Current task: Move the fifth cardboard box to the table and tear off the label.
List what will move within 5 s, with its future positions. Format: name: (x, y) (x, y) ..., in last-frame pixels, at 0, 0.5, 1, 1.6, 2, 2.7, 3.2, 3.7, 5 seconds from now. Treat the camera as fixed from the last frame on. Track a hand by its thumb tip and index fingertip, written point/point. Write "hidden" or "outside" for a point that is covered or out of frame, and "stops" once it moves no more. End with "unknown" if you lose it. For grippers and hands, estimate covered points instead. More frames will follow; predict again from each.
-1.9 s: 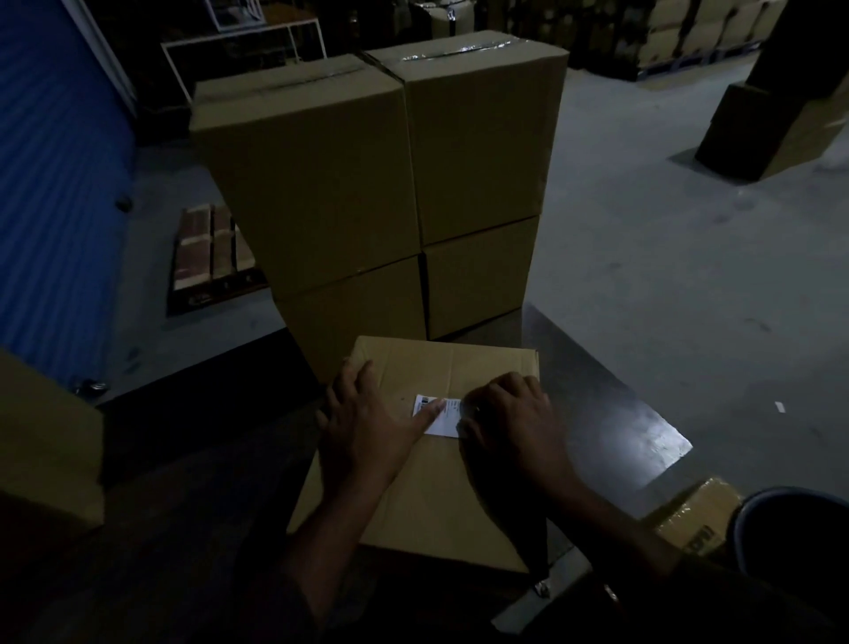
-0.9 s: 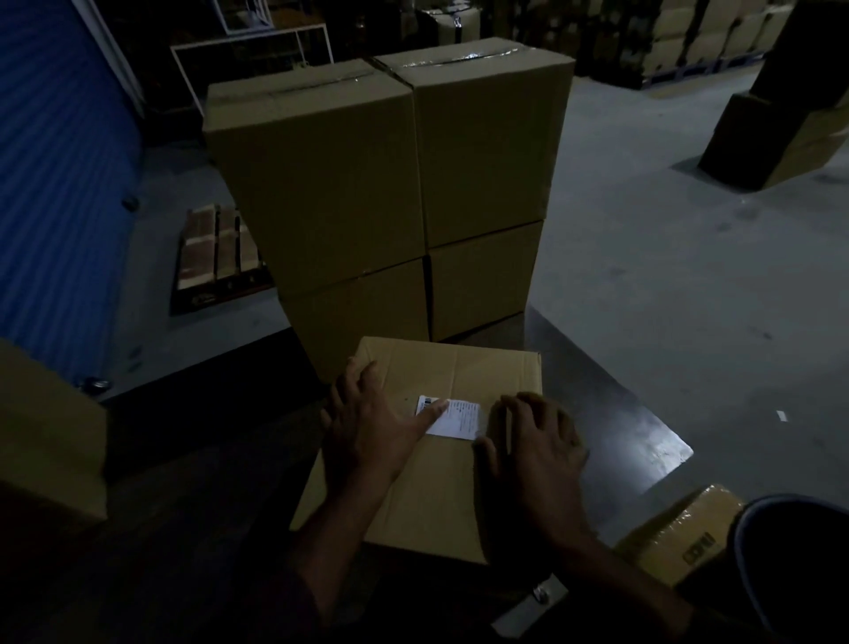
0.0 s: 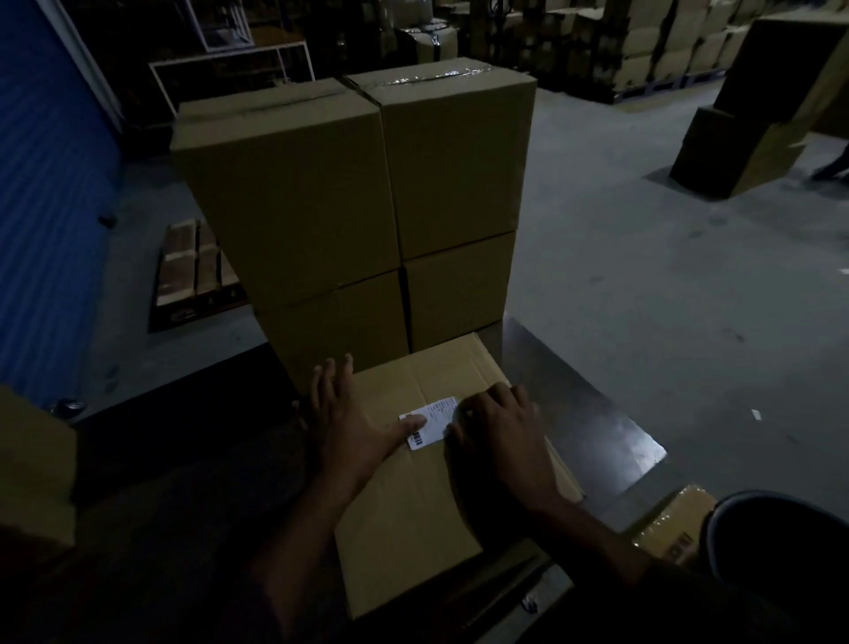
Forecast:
left hand: (424, 408)/(347, 350) (422, 410)/(361, 363) (423, 410)/(362, 364) (422, 409)/(360, 364) (426, 409)/(358, 362) (421, 438)/(328, 370) (415, 433)/(349, 358) (411, 427)/(354, 358) (409, 425)/(352, 359)
right hand: (449, 420)/(461, 403) (457, 420)/(460, 407) (461, 419)/(462, 407) (467, 431)/(470, 424) (461, 430)/(466, 416) (446, 403)/(452, 372) (450, 416)/(459, 397) (452, 418)/(465, 396) (456, 400)/(461, 386)

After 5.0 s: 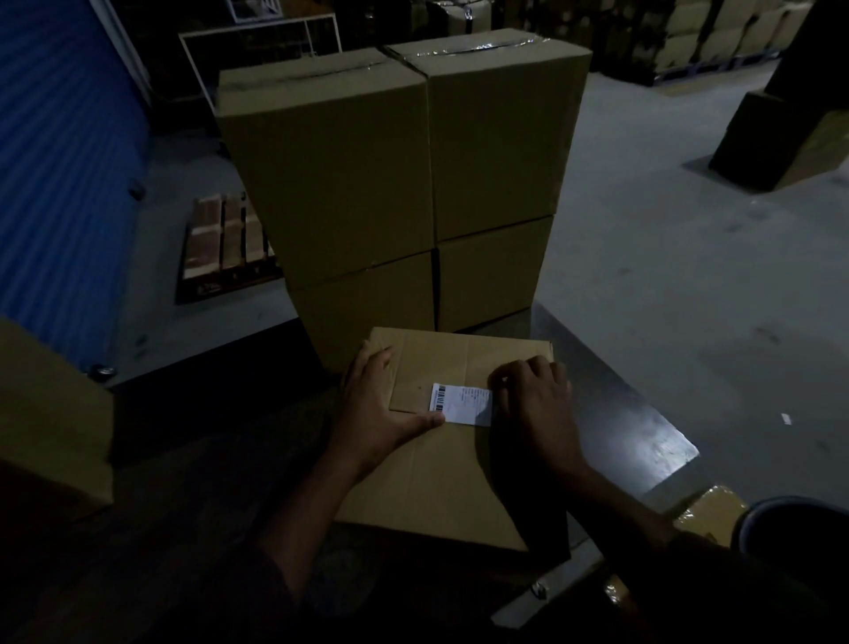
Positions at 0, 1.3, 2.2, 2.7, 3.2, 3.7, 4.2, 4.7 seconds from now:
brown cardboard box: (454, 445) (450, 444) (452, 450) (454, 441) (491, 451) (491, 451) (491, 451) (445, 456)
white barcode label: (462, 405) (457, 406) (470, 396) (580, 423) outside hidden hidden hidden
left hand: (442, 408)/(386, 339) (428, 394)/(391, 340) (411, 386)/(394, 347) (506, 408)/(491, 374) (834, 562)/(793, 492) outside/(835, 545) (736, 497)/(691, 436) (427, 432)/(393, 396)
right hand: (491, 386)/(496, 373) (480, 374)/(489, 392) (497, 389)/(497, 380) (607, 427)/(603, 430) outside outside (703, 503)/(700, 502) (456, 438)/(457, 403)

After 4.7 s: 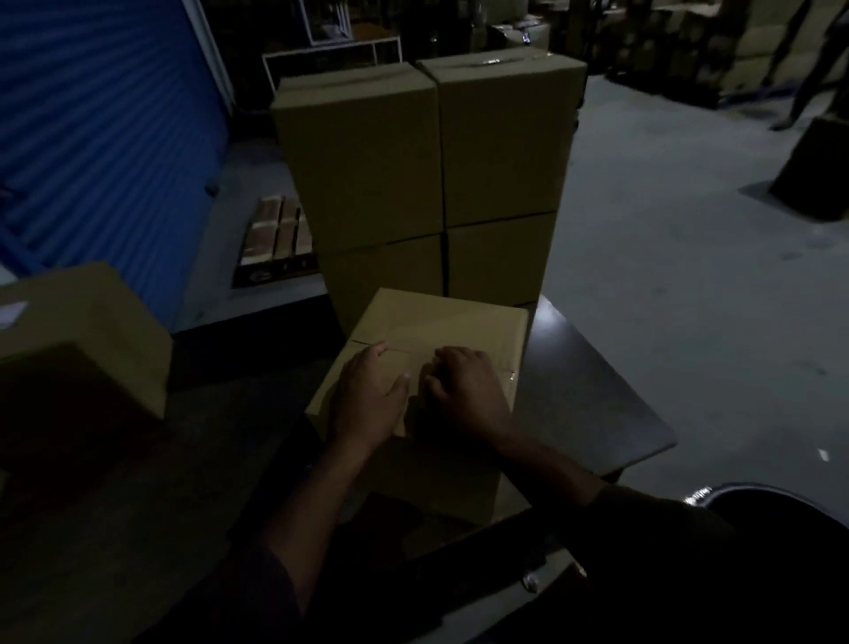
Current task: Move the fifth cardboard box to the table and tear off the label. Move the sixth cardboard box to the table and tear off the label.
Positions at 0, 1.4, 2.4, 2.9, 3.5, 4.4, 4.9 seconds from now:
brown cardboard box: (422, 392) (277, 372) (251, 284) (259, 271) (257, 279) stops
brown cardboard box: (73, 352) (73, 352) (73, 352) (73, 352) (73, 352) (79, 362) (166, 403)
left hand: (407, 367)/(385, 338) (223, 368)/(195, 348) (226, 321)/(204, 295) (236, 298)/(219, 278) (141, 308)/(126, 294) outside (54, 406)/(34, 422)
right hand: (429, 371)/(436, 347) (322, 368)/(357, 332) (282, 308)/(271, 281) (293, 301)/(290, 292) (184, 310)/(191, 289) (67, 334)/(93, 317) (142, 394)/(173, 377)

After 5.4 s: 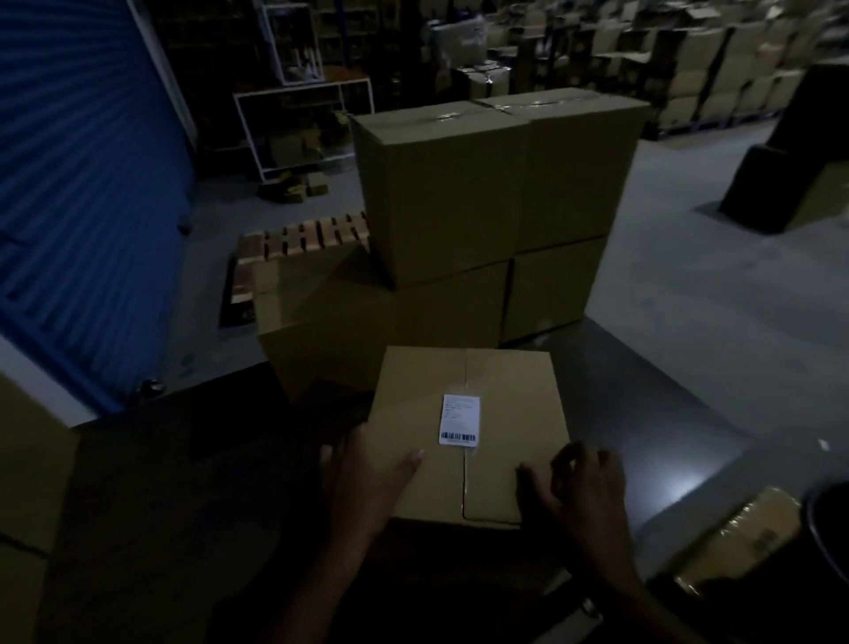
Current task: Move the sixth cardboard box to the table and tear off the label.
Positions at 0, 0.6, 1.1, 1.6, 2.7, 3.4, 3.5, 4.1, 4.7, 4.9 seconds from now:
brown cardboard box: (464, 445) (511, 415) (540, 405) (544, 408) (540, 410) (541, 409) (541, 409) (541, 411) stops
left hand: (421, 440)/(371, 421) (493, 418)/(403, 402) (498, 371)/(460, 311) (546, 372)/(505, 322) (546, 374)/(512, 331) (549, 367)/(515, 331) (546, 364)/(515, 332) (539, 367)/(514, 333) (549, 382)/(514, 303) (549, 380)/(520, 308)
right hand: (520, 465)/(555, 465) (582, 457)/(572, 447) (553, 393)/(550, 381) (570, 378)/(573, 364) (551, 366)/(555, 364) (542, 360)/(536, 358) (543, 361)/(534, 358) (544, 370)/(523, 356) (573, 382)/(576, 372) (573, 375)/(576, 368)

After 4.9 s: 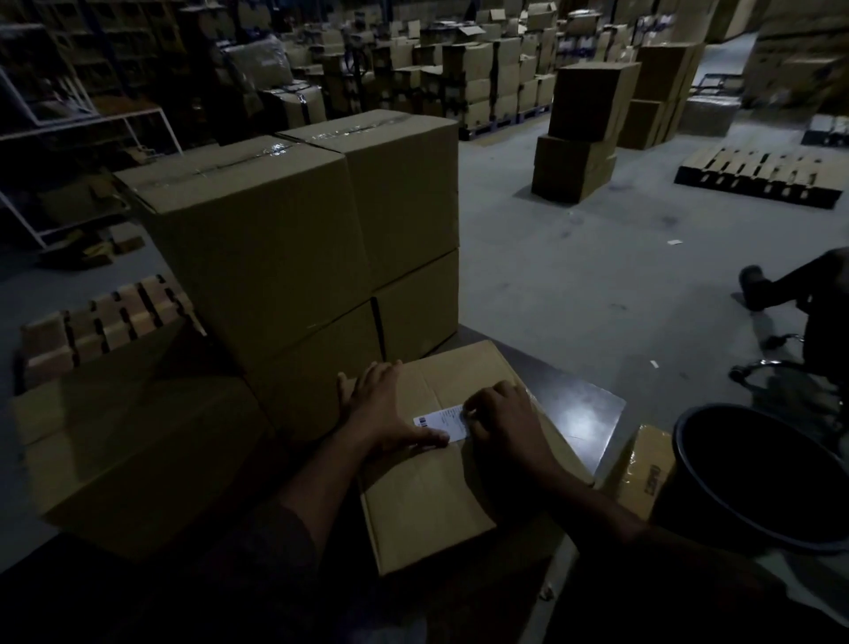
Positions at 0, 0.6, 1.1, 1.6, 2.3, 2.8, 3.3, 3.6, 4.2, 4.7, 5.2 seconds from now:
brown cardboard box: (455, 454) (437, 469) (429, 470) (430, 468) (430, 469) (430, 468) (427, 461) (410, 457) (417, 465) (417, 465) (430, 467)
left hand: (448, 428)/(397, 351) (416, 434)/(325, 395) (411, 437)/(324, 401) (411, 437)/(324, 402) (411, 437)/(323, 401) (410, 437)/(324, 401) (389, 418)/(321, 403) (373, 464)/(294, 430) (411, 445)/(321, 413) (414, 447)/(324, 384) (414, 431)/(359, 363)
right hand: (470, 412)/(470, 402) (457, 446)/(455, 431) (425, 431)/(429, 419) (425, 432)/(421, 415) (422, 427)/(421, 409) (437, 430)/(437, 420) (452, 463)/(452, 442) (448, 424)/(439, 411) (422, 428)/(423, 409) (432, 435)/(436, 419) (437, 450)/(441, 443)

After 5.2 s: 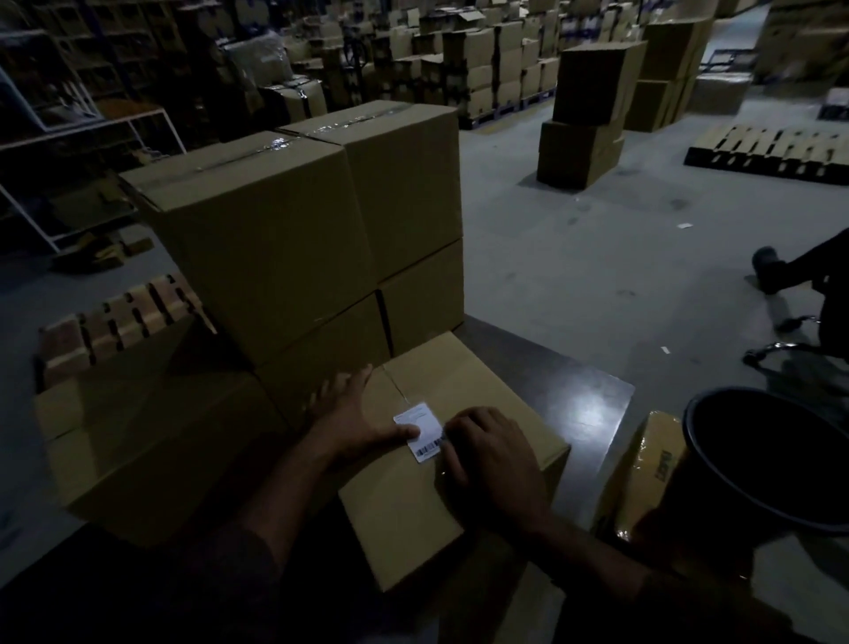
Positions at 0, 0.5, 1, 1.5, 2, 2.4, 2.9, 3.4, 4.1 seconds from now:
left hand: (421, 420)/(366, 354) (423, 436)/(337, 401) (432, 436)/(349, 382) (430, 437)/(349, 383) (429, 438)/(349, 383) (431, 438)/(348, 384) (429, 438)/(349, 384) (428, 438)/(348, 385) (402, 436)/(330, 409)
right hand: (444, 438)/(448, 430) (423, 429)/(423, 413) (426, 427)/(424, 417) (427, 427)/(428, 420) (434, 424)/(435, 419) (440, 430)/(441, 424) (449, 434)/(455, 430) (452, 437)/(461, 432) (462, 436)/(462, 424)

